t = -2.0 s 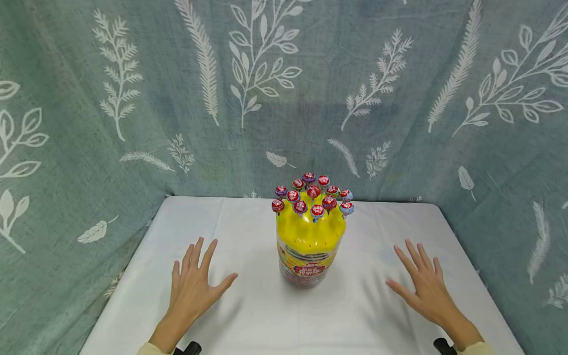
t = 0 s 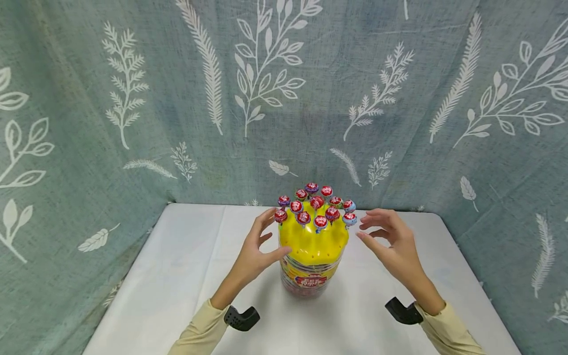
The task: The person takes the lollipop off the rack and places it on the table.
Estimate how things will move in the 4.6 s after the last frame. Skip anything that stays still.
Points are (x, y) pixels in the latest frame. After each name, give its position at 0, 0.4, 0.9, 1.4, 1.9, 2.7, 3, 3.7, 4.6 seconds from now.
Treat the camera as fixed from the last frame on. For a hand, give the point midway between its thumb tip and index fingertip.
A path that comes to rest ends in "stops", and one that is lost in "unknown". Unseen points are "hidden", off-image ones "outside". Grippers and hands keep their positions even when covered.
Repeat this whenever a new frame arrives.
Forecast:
blue lollipop with yellow stick: (350, 219) (350, 220) (356, 210) (368, 202) (361, 206) (353, 219) (352, 222) (350, 229) (349, 230)
right hand: (352, 225) (339, 222) (347, 212) (357, 205) (350, 207) (338, 215) (336, 222) (333, 229) (342, 221)

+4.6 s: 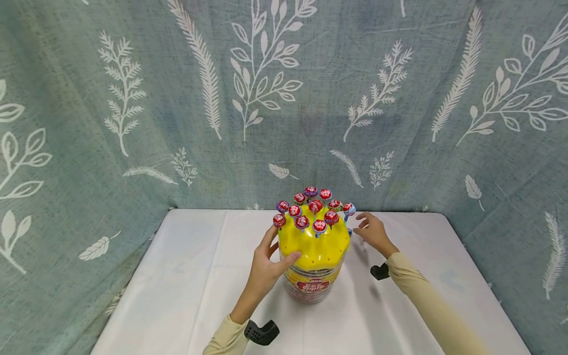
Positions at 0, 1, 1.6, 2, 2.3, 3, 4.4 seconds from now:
blue lollipop with green stick: (349, 209) (349, 209) (348, 208) (350, 207) (353, 202) (369, 201) (364, 218)
right hand: (344, 223) (348, 207) (337, 210) (337, 209) (341, 205) (358, 202) (353, 219)

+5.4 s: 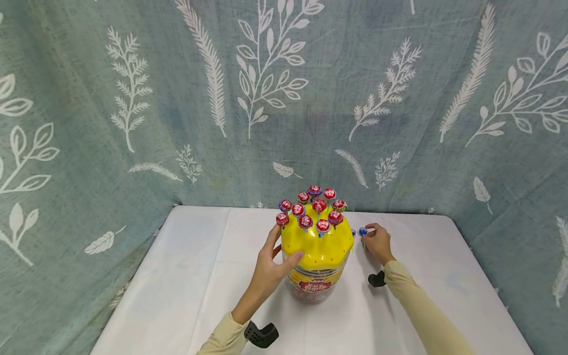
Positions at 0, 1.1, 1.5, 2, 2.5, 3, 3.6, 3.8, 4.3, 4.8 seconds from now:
green-wrapped lollipop: (339, 205) (339, 205) (339, 205) (339, 205) (339, 205) (339, 205) (338, 205) (339, 205) (346, 197) (356, 197)
right hand: (353, 232) (356, 218) (354, 208) (350, 203) (344, 205) (332, 207) (327, 207) (328, 207) (332, 201) (345, 200)

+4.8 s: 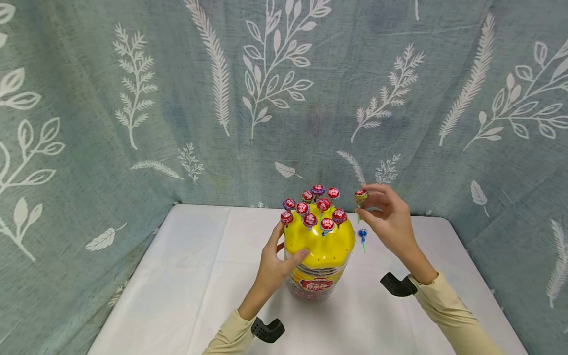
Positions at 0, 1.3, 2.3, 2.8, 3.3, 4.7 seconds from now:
green-wrapped lollipop: (360, 197) (379, 207) (381, 224) (378, 228) (377, 234) (378, 234)
right hand: (350, 200) (367, 209) (369, 225) (367, 229) (367, 234) (364, 208)

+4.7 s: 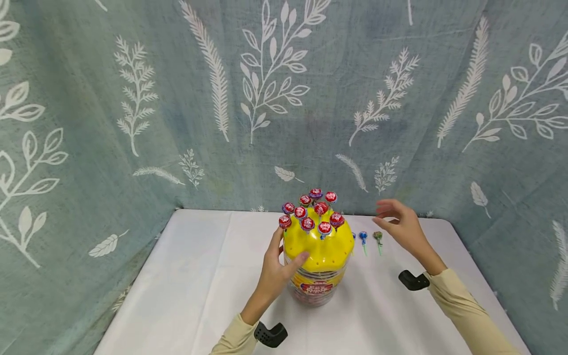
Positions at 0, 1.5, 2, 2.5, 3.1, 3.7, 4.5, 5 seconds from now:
dark red lollipop: (336, 220) (337, 222) (341, 216) (354, 211) (370, 213) (381, 217) (389, 225) (388, 231)
right hand: (363, 210) (325, 223) (329, 218) (342, 214) (357, 217) (369, 219) (377, 227) (377, 232)

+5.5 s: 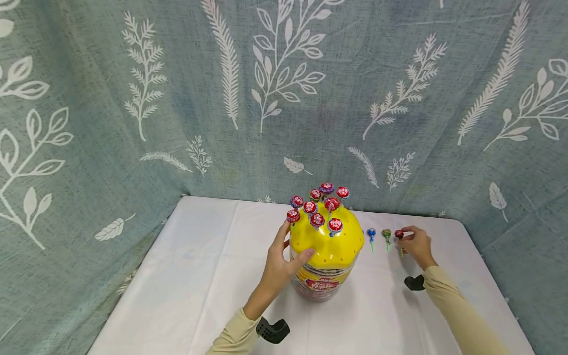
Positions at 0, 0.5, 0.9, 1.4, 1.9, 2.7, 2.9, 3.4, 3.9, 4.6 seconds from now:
pink and red lollipop: (343, 192) (343, 192) (343, 192) (343, 192) (343, 192) (343, 192) (343, 192) (342, 193) (343, 192) (364, 185)
right hand: (388, 236) (388, 235) (390, 231) (386, 219) (373, 209) (349, 204) (342, 203) (332, 199) (331, 196) (351, 190)

